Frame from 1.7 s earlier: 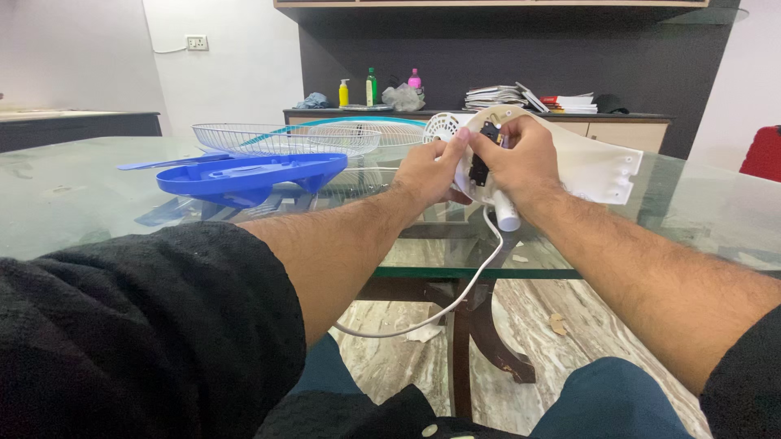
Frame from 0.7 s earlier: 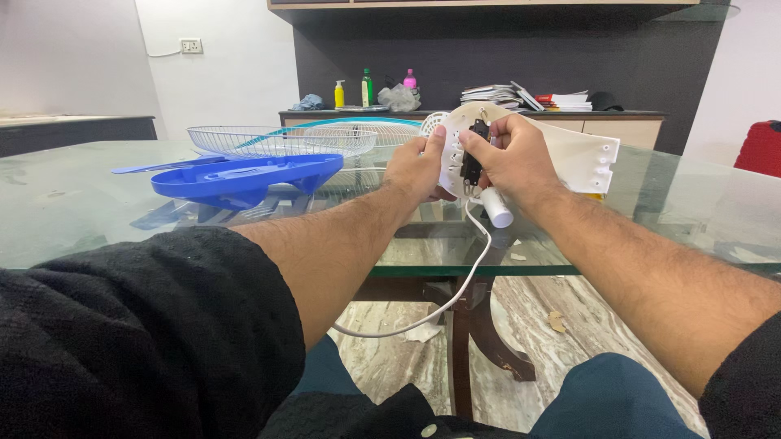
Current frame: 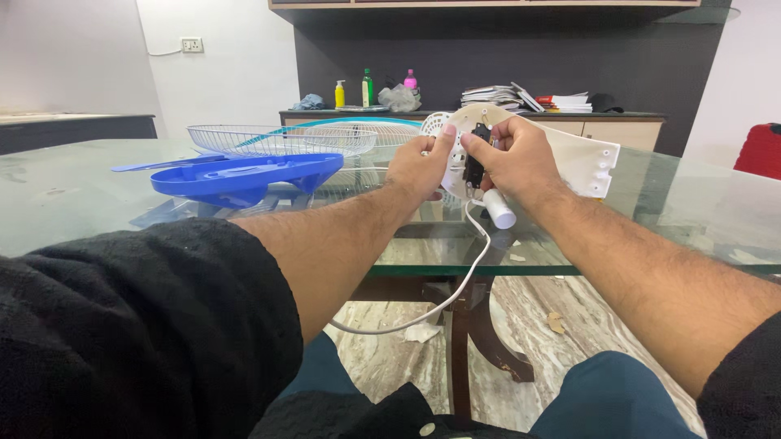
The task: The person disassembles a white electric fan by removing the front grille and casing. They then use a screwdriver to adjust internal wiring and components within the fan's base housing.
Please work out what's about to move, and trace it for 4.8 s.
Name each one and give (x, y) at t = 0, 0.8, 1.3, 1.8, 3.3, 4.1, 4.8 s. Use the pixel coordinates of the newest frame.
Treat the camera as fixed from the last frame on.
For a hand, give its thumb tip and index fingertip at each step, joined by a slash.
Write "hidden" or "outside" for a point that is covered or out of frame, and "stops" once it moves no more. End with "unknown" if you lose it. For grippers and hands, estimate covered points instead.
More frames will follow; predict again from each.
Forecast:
left hand: (453, 128)/(447, 154) (452, 117)/(450, 154) (449, 121)/(455, 153) (448, 126)/(459, 154) (445, 129)/(456, 160) (446, 130)/(455, 162) (459, 146)/(462, 163)
right hand: (463, 139)/(485, 146) (458, 154)/(468, 147) (457, 155)/(468, 152) (455, 158)/(467, 153) (475, 138)/(487, 139) stops

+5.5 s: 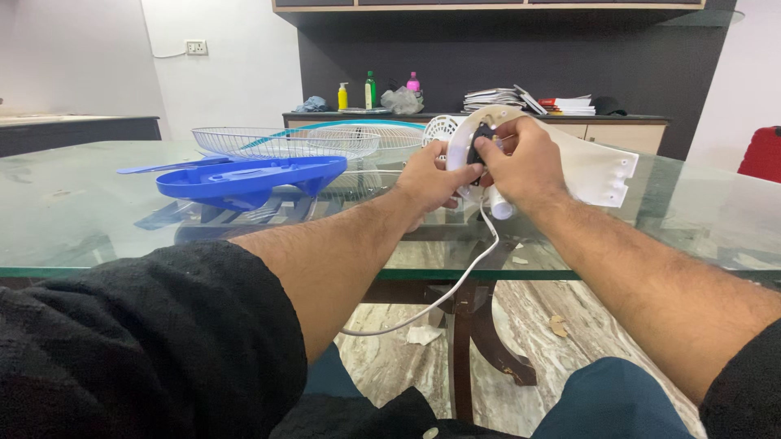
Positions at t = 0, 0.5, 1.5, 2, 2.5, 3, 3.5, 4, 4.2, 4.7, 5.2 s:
white fan body with base housing: (531, 157) (488, 121) (497, 125) (492, 121) (499, 125) (518, 120) (561, 117) (514, 127) (510, 127) (511, 127) (500, 128)
left hand: (478, 165)/(465, 159) (440, 151)/(437, 162) (443, 130)/(444, 159) (442, 141)/(443, 167) (461, 158)/(453, 164) (481, 155)/(458, 152) (494, 158)/(469, 152) (472, 156)/(454, 160) (465, 163)/(453, 167) (470, 167)/(462, 171) (469, 173)/(456, 177)
right hand: (480, 141)/(498, 134) (482, 120)/(486, 112) (500, 137)/(492, 168) (494, 144)/(487, 171) (497, 145)/(485, 169) (520, 139)/(494, 155) (547, 133)/(517, 147) (511, 139)/(483, 162) (501, 140)/(481, 168) (497, 146)/(481, 166) (488, 151)/(477, 178)

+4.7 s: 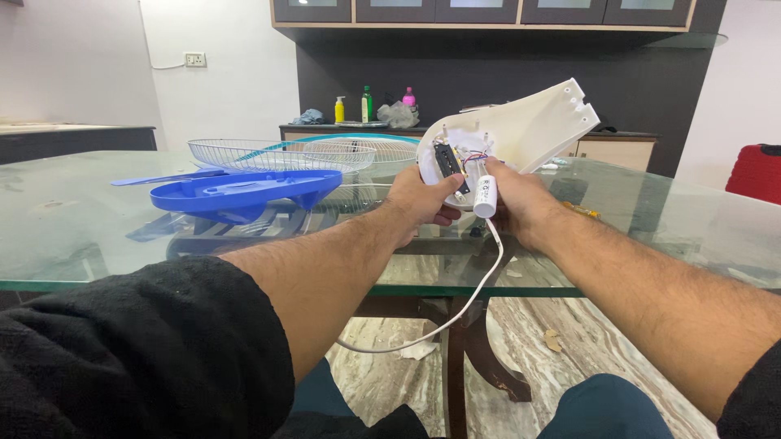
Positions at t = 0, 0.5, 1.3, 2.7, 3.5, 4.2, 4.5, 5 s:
left hand: (463, 180)/(455, 183) (463, 185)/(449, 189) (465, 198)/(426, 172) (448, 189)/(452, 179) (452, 196)/(455, 184) (450, 186)/(450, 179) (452, 186)/(444, 177) (454, 185)/(451, 177)
right hand: (489, 159)/(474, 179) (481, 164)/(470, 191) (484, 166)/(474, 191) (473, 172)/(470, 183) (473, 179)/(469, 188) stops

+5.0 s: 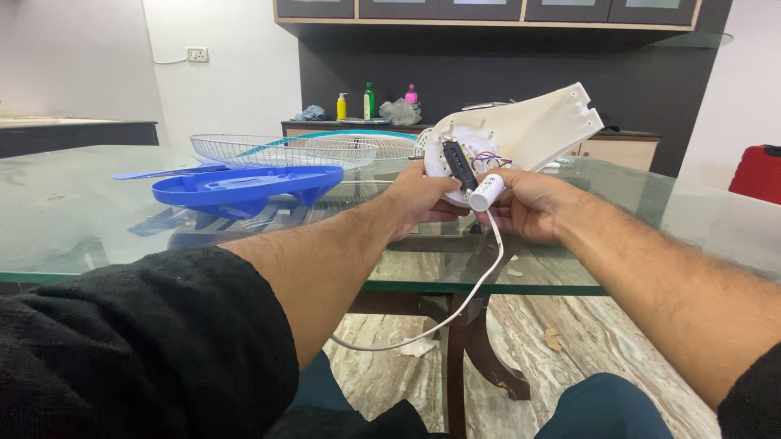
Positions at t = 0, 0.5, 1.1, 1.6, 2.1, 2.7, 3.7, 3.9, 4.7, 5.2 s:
white fan body with base housing: (506, 141) (506, 143) (495, 143) (492, 156) (514, 172) (514, 171) (519, 169) (523, 170) (527, 169) (516, 171)
left hand: (458, 183)/(456, 175) (444, 163)/(423, 150) (452, 175)/(422, 148) (452, 180)/(421, 164) (449, 171)/(450, 173) (446, 171)/(454, 172) (458, 163)/(458, 166) (458, 168)/(464, 156) (450, 167)/(457, 158) (465, 176)/(445, 174)
right hand: (480, 176)/(474, 187) (483, 174)/(473, 185) (487, 180)/(472, 187) (556, 130)/(591, 124) (481, 191)/(488, 183) (466, 185)/(486, 160) (470, 183)/(488, 157) (474, 181)/(493, 156) (479, 179)/(500, 156) (469, 185)/(484, 162)

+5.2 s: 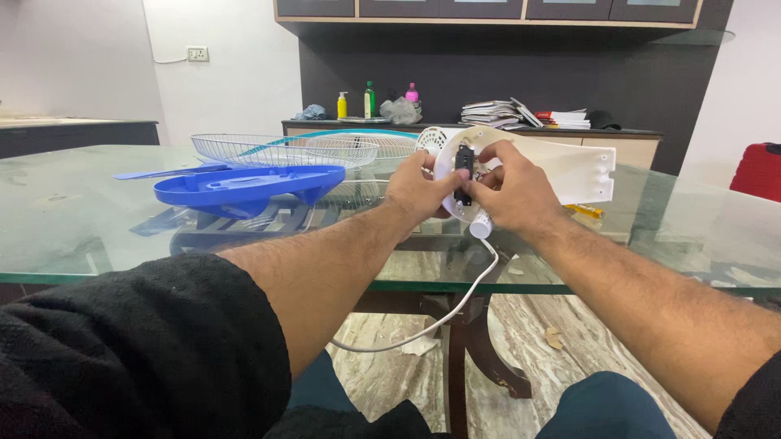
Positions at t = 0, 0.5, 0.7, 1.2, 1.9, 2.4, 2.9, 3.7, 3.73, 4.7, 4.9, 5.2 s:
white fan body with base housing: (515, 171) (517, 172) (516, 173) (519, 175) (519, 177) (516, 175) (518, 177) (492, 161) (492, 162) (503, 171) (509, 174) (515, 179)
left hand: (464, 176)/(444, 175) (454, 170)/(455, 177) (453, 170)/(456, 178) (456, 184)/(457, 177) (471, 181)/(452, 162) (449, 182)/(455, 171) (468, 178)/(461, 180) (449, 180)/(424, 167) (449, 180)/(424, 166) (456, 184)/(431, 159) (458, 185)/(437, 164) (447, 168)/(446, 169)
right hand: (468, 186)/(483, 162) (472, 185)/(485, 165) (473, 185)/(485, 167) (472, 180)/(485, 168) (480, 165)/(486, 163) (474, 175)/(483, 169) (477, 171)/(483, 173) (510, 152)/(501, 149) (516, 150)/(506, 147) (465, 189)/(466, 188) (469, 189)/(476, 188) (472, 184)/(487, 175)

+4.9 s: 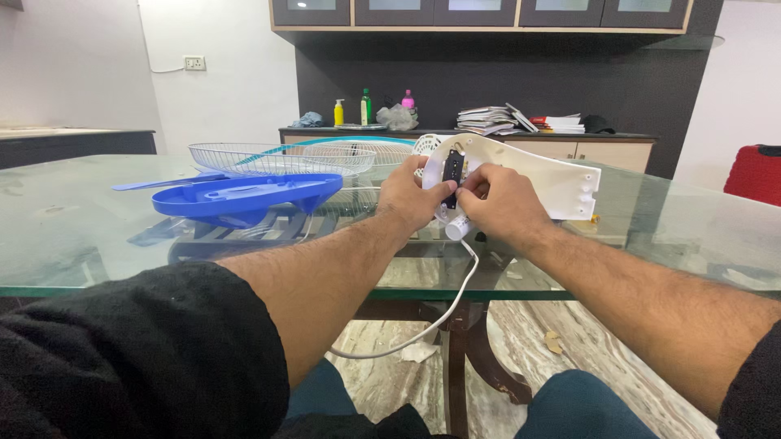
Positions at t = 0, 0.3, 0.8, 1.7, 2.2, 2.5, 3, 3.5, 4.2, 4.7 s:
left hand: (454, 190)/(433, 169) (443, 174)/(442, 174) (439, 187)/(445, 177) (440, 186)/(442, 175) (441, 188)/(444, 177) (450, 186)/(447, 183) (455, 191)/(439, 184) (446, 184)/(444, 178) (313, 163)/(333, 162) (317, 198)/(340, 193)
right hand: (465, 193)/(472, 192) (468, 188)/(483, 180) (462, 184)/(471, 178) stops

